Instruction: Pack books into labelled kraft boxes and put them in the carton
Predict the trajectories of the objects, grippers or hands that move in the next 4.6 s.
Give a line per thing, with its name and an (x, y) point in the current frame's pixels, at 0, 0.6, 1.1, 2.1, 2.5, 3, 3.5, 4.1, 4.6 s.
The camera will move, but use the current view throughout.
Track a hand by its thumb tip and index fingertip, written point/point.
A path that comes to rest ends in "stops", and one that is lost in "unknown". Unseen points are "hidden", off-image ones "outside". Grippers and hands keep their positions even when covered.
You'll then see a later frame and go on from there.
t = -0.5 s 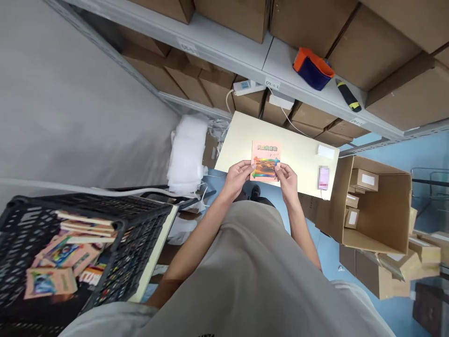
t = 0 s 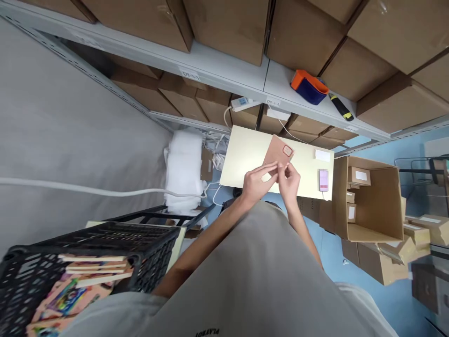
pink book with colourful cover: (278, 154) (256, 162) (264, 148) (282, 145) (285, 152) (274, 148) (272, 150) (278, 147) (280, 154)
left hand: (277, 171)/(278, 166) (245, 163)/(249, 164) (267, 167)/(265, 162) (285, 159)/(282, 156) (275, 154)/(272, 154) (272, 156)/(272, 154) (266, 150)/(261, 148) (280, 162)/(278, 158) (274, 156)/(269, 157)
right hand: (277, 163)/(274, 165) (261, 162)/(260, 161) (265, 155)/(261, 159) (278, 158)/(277, 154) (291, 153)/(282, 151) (279, 156)/(276, 153) (283, 152)/(275, 151) (274, 156)/(272, 154) (286, 156)/(280, 156)

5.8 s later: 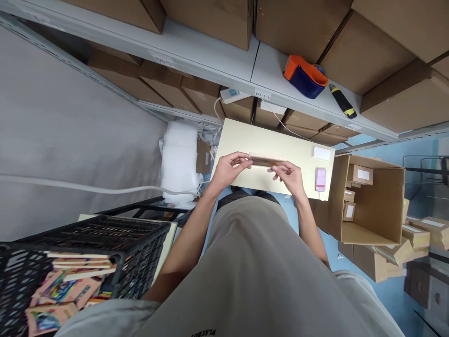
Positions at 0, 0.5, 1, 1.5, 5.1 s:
pink book with colourful cover: (264, 161) (259, 159) (260, 154) (253, 153) (236, 139)
left hand: (254, 162)/(251, 160) (254, 160)/(253, 161) (248, 157)/(242, 150) (242, 157)/(243, 153) unknown
right hand: (272, 166)/(271, 166) (267, 165)/(275, 149) (270, 159)/(267, 160) (260, 163)/(260, 163) (166, 154)/(169, 154)

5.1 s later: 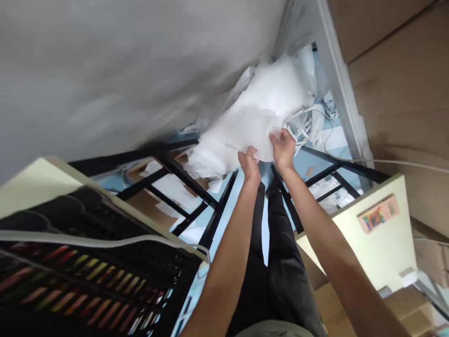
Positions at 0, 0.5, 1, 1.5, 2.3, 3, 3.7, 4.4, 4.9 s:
pink book with colourful cover: (378, 214) (378, 214) (378, 214) (378, 214) (378, 214) (378, 214) (378, 214) (391, 227) (373, 250)
white foam wrapping sheet: (254, 134) (328, 177) (365, 252) (361, 251) (373, 256) (353, 236) (361, 245) stops
right hand: (270, 132)/(271, 131) (381, 228)/(374, 215) (392, 292)/(386, 290) (374, 286)/(367, 281) (379, 289)/(378, 283) (361, 258)/(373, 253) (369, 252)/(376, 242) (380, 235)/(380, 223) (377, 258)/(369, 254)

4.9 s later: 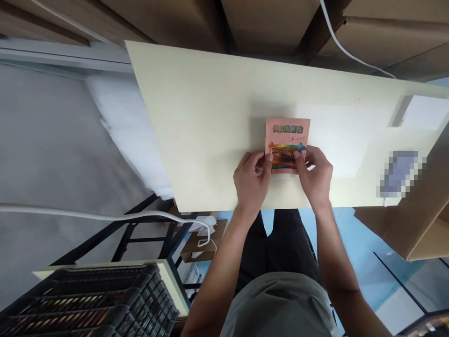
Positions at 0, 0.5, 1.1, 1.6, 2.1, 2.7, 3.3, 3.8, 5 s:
pink book with colourful cover: (287, 145) (285, 144) (283, 143) (286, 143) (316, 137) (320, 138) (322, 142) (369, 139) (201, 131)
white foam wrapping sheet: (319, 140) (319, 140) (312, 139) (316, 138) (334, 136) (325, 134) (326, 138) (359, 133) (200, 126)
left hand: (270, 155)/(269, 159) (260, 155)/(251, 148) (272, 156)/(269, 148) (273, 147)/(268, 148) (315, 153)/(309, 154) (337, 151)/(337, 142) (315, 147)/(312, 145) (376, 148)/(364, 141) (177, 134)/(184, 128)
right hand: (296, 150)/(297, 152) (297, 148)/(299, 152) (295, 147)/(299, 144) (297, 148)/(296, 144) (332, 148)/(322, 141) (337, 122)/(331, 122) (336, 147)/(329, 138) (387, 146)/(373, 138) (223, 138)/(227, 138)

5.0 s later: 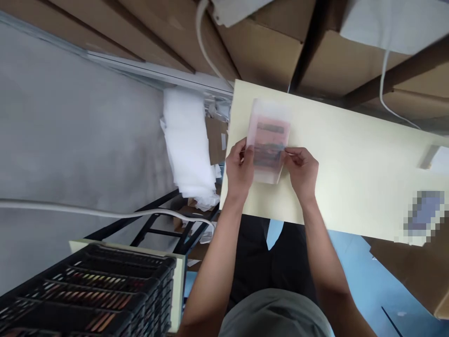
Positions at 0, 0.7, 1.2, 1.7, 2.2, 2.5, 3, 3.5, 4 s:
pink book with colourful cover: (269, 145) (261, 135) stops
white foam wrapping sheet: (268, 141) (262, 132) stops
left hand: (253, 144)/(254, 140) (192, 184)/(185, 168) outside outside outside outside outside outside outside
right hand: (284, 153)/(284, 153) (247, 185)/(250, 171) outside outside outside outside outside outside unknown

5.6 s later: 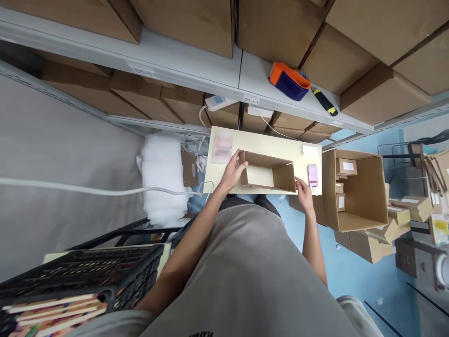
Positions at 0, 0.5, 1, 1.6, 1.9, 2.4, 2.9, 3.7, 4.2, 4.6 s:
kraft cardboard box: (267, 173) (284, 164) (293, 158) (288, 159) (282, 164) (280, 159) (281, 161) (275, 159) (275, 162) (276, 155)
left hand: (247, 164)/(244, 153) (250, 163)/(248, 157) (260, 158)/(257, 155) (256, 153)/(254, 149) (252, 155)/(251, 150) (259, 164)/(257, 159) (258, 154)/(251, 150) (257, 157)/(247, 147) (256, 155)/(248, 149) (258, 149)/(248, 142)
right hand: (297, 180)/(292, 179) (296, 171)/(294, 173) (299, 162)/(297, 162) (297, 168)/(296, 165) (289, 177)/(290, 168) (288, 165)/(288, 159) (289, 174)/(287, 168) (284, 158)/(289, 157) (287, 161)/(289, 161) (290, 152)/(290, 154)

